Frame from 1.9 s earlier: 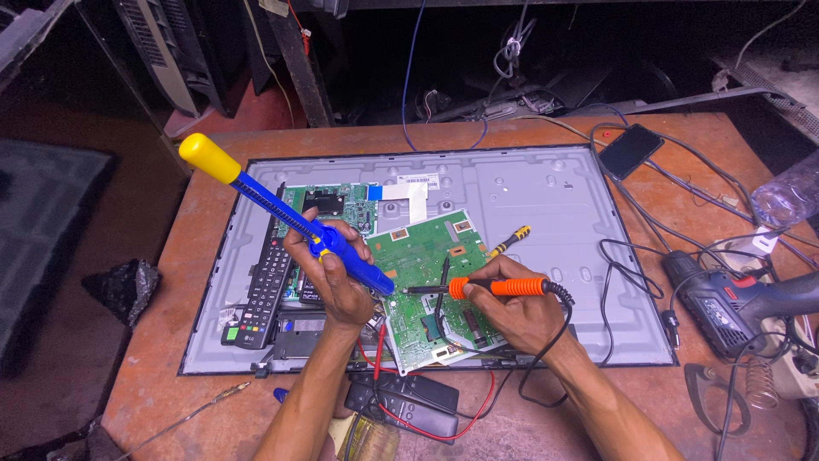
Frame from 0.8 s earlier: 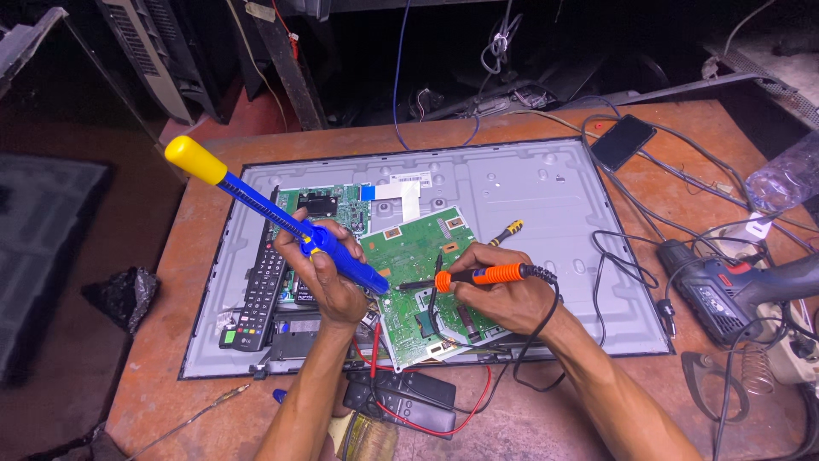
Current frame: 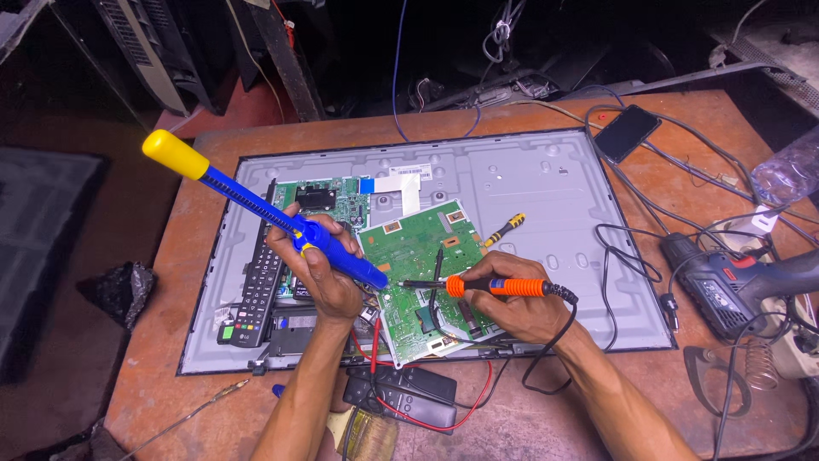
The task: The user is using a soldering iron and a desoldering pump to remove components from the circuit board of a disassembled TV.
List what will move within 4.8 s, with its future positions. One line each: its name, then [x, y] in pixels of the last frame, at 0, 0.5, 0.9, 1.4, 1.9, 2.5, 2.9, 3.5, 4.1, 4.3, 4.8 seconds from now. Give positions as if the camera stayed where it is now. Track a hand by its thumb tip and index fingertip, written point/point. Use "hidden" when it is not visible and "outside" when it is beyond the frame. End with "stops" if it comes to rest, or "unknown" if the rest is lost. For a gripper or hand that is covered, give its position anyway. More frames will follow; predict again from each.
blue and yellow desoldering pump: [290, 224] [290, 223] [279, 241] [274, 245] [277, 235] [276, 232] [283, 236] [282, 223] [288, 216] stops
orange soldering iron: [484, 286] [485, 288] [486, 294] [486, 306] [490, 297] [483, 295] [459, 271] [460, 280] [464, 278] stops
left hand: [306, 247]/[295, 206] [308, 248]/[295, 207] [296, 267]/[288, 219] [294, 270]/[287, 233] [297, 262]/[293, 226] [298, 260]/[293, 222] [301, 265]/[296, 219] [302, 250]/[290, 205] [307, 239]/[296, 200] stops
right hand: [467, 291]/[464, 281] [469, 293]/[466, 284] [469, 297]/[464, 286] [469, 307]/[474, 299] [474, 298]/[479, 293] [471, 297]/[472, 290] [444, 276]/[447, 273] [447, 291]/[442, 285] [448, 289]/[446, 280] [446, 283]/[442, 275] [449, 280]/[443, 271]

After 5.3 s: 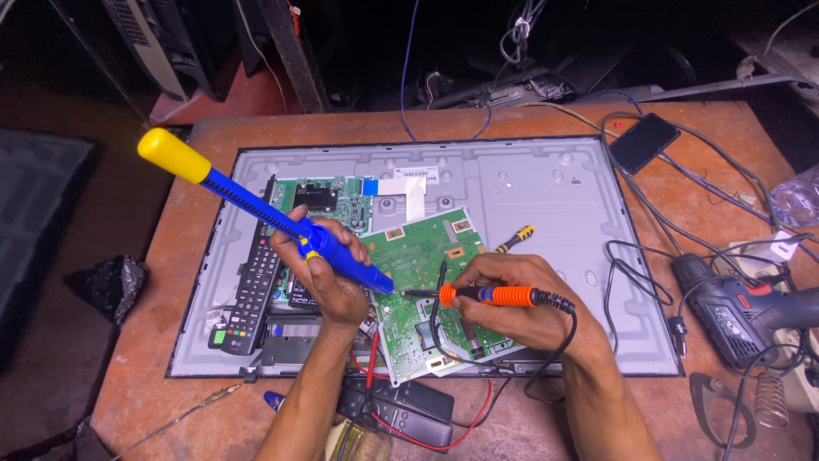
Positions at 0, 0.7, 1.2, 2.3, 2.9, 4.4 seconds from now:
blue and yellow desoldering pump: [292, 227] [306, 228] [265, 258] [431, 402] [409, 420] [368, 302]
orange soldering iron: [475, 295] [475, 297] [516, 286] [487, 352] [405, 420] [506, 276]
left hand: [310, 259]/[302, 208] [326, 257]/[316, 209] [296, 289]/[279, 241] [423, 413]/[446, 369] [471, 416]/[454, 407] [380, 326]/[365, 292]
right hand: [460, 305]/[456, 293] [456, 309]/[454, 299] [492, 290]/[487, 278] [481, 380]/[444, 338] outside/[353, 410] [485, 272]/[484, 243]

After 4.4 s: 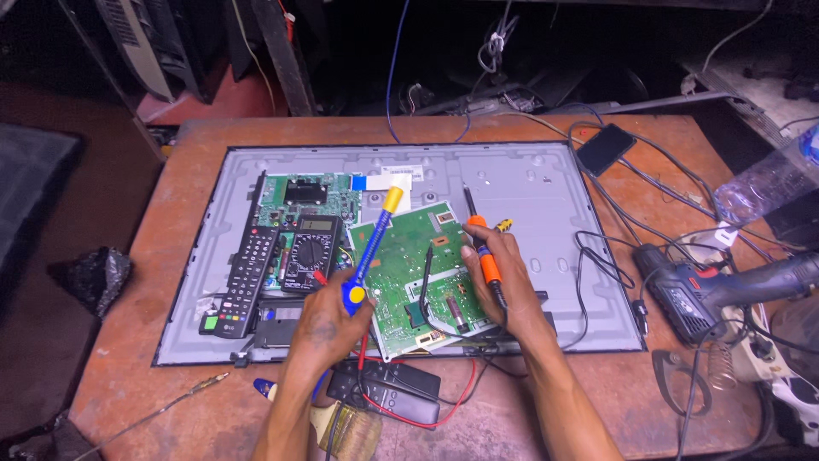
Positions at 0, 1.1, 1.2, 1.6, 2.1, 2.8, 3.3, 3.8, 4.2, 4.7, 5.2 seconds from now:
blue and yellow desoldering pump: [357, 282] [303, 303] [302, 302] [301, 302] [304, 309] stops
orange soldering iron: [485, 252] [440, 249] [433, 250] [441, 266] [450, 323] [423, 327] [431, 339] [437, 361] [442, 349] [446, 343] [444, 359]
green circuit board with white border: [417, 280] [366, 274] [364, 275] [366, 278] [369, 285] [365, 292] stops
left hand: [370, 303]/[354, 275] [324, 323]/[304, 289] [324, 322]/[305, 288] [325, 324]/[308, 292] [331, 333]/[306, 306] [331, 338]/[306, 309] [330, 337]/[306, 310] [330, 337]/[305, 309] [331, 338]/[306, 311] [331, 338]/[308, 311] [331, 338]/[307, 303]
right hand: [466, 248]/[465, 224] [423, 255]/[428, 221] [418, 255]/[423, 223] [426, 275]/[429, 240] [442, 328]/[437, 309] [416, 331]/[410, 316] [424, 348]/[414, 333] [422, 367]/[422, 354] [428, 353]/[429, 340] [431, 347]/[432, 332] [430, 361]/[433, 342]

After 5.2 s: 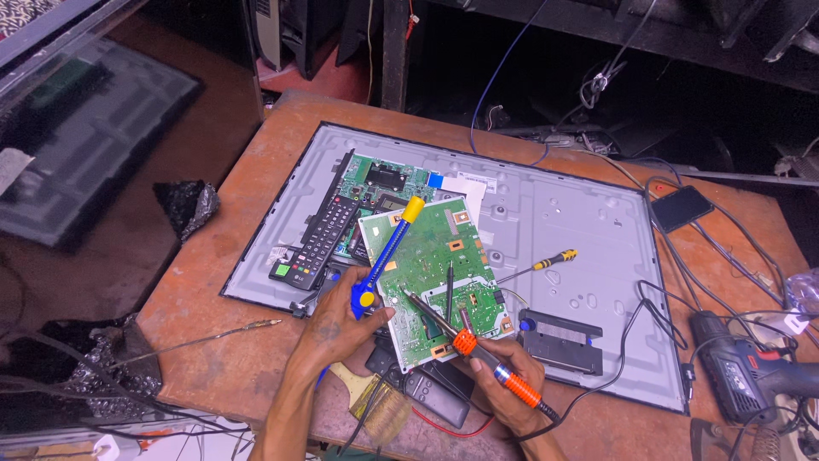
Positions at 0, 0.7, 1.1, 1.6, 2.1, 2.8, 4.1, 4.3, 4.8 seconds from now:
blue and yellow desoldering pump: [369, 283] [368, 284] [368, 284] [367, 285] [368, 285] [366, 285] [366, 285] [366, 287] [327, 320]
orange soldering iron: [489, 362] [487, 367] [483, 367] [482, 370] [491, 357] [508, 310] [503, 304] [502, 312] [505, 312]
green circuit board with white border: [434, 283] [436, 277] [436, 273] [436, 271] stops
left hand: [390, 312]/[375, 275] [391, 310]/[373, 276] [391, 310]/[376, 278] [392, 309]/[374, 278] [392, 309]/[376, 277] [391, 310]/[375, 278] [391, 309]/[375, 279] [389, 309]/[373, 278] [357, 333]/[333, 319]
right hand: [475, 360]/[481, 344] [474, 366]/[479, 349] [472, 367]/[475, 351] [471, 370]/[477, 355] [480, 358]/[482, 344] [493, 313]/[490, 303] [490, 317]/[478, 302] [486, 328]/[477, 305] [490, 311]/[489, 300]

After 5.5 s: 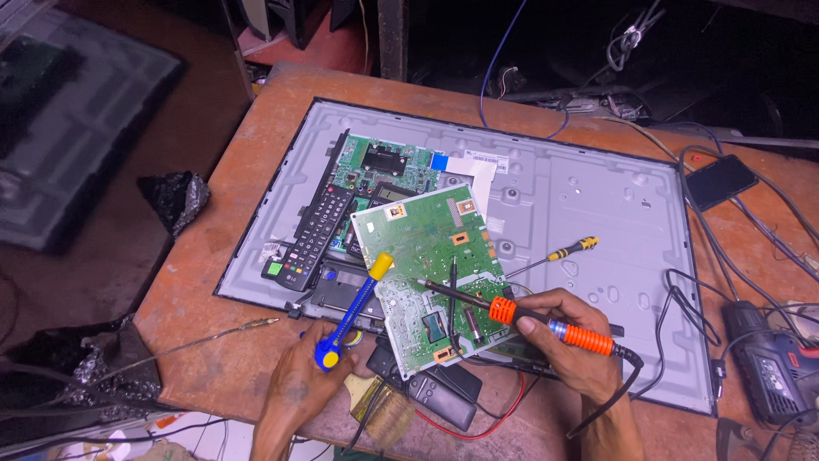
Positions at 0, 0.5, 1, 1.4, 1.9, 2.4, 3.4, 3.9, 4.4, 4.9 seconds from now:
blue and yellow desoldering pump: [337, 338] [339, 334] [338, 337] [372, 327] [361, 314] [367, 321] [376, 322] [362, 310] [349, 302] [354, 306]
orange soldering iron: [536, 321] [531, 325] [501, 314] [460, 311] [463, 314] [451, 323] [468, 316] [478, 314] [529, 347] [514, 343]
small yellow and blue solder spool: [351, 337] [351, 342] [378, 341] [415, 330] [411, 317] [401, 348] hidden hidden hidden hidden
left hand: [353, 358]/[342, 344] [350, 356]/[336, 339] [381, 359]/[358, 343] [417, 354]/[396, 333] [410, 335]/[385, 312] [400, 338]/[400, 325] [410, 342]/[406, 332] [392, 320]/[390, 319] [375, 312]/[379, 305] [372, 317]/[380, 308]
right hand: [521, 321]/[519, 305] [515, 325]/[514, 307] [491, 331]/[480, 303] [425, 335]/[440, 293] [423, 329]/[453, 296] [416, 329]/[434, 312] [427, 324]/[456, 302] [447, 317]/[467, 299] [513, 341]/[513, 330] [497, 338]/[496, 328]

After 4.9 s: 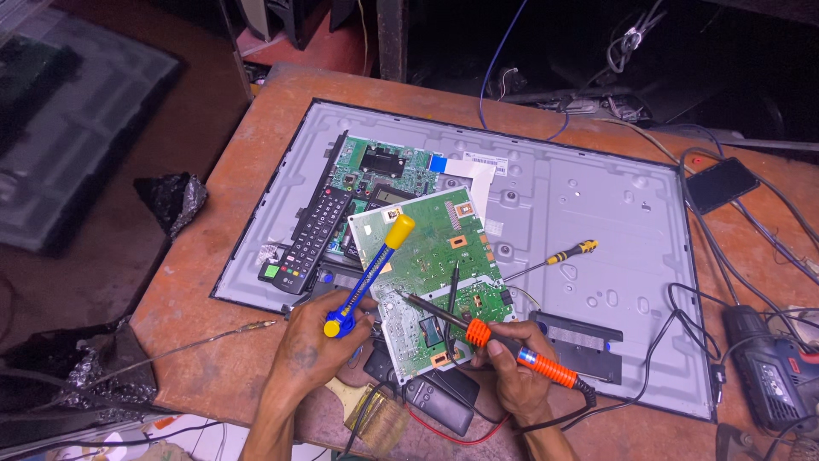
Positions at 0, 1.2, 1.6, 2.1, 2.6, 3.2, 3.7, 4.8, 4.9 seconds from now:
orange soldering iron: [509, 347] [504, 354] [496, 369] [496, 371] [493, 378] [480, 392] [480, 390] stops
right hand: [493, 342]/[492, 331] [487, 351]/[489, 337] [479, 365]/[482, 354] [479, 368]/[480, 354] [475, 371]/[477, 357] [459, 384]/[465, 372] [460, 383]/[464, 368] [465, 380]/[470, 367] [467, 379]/[473, 368]

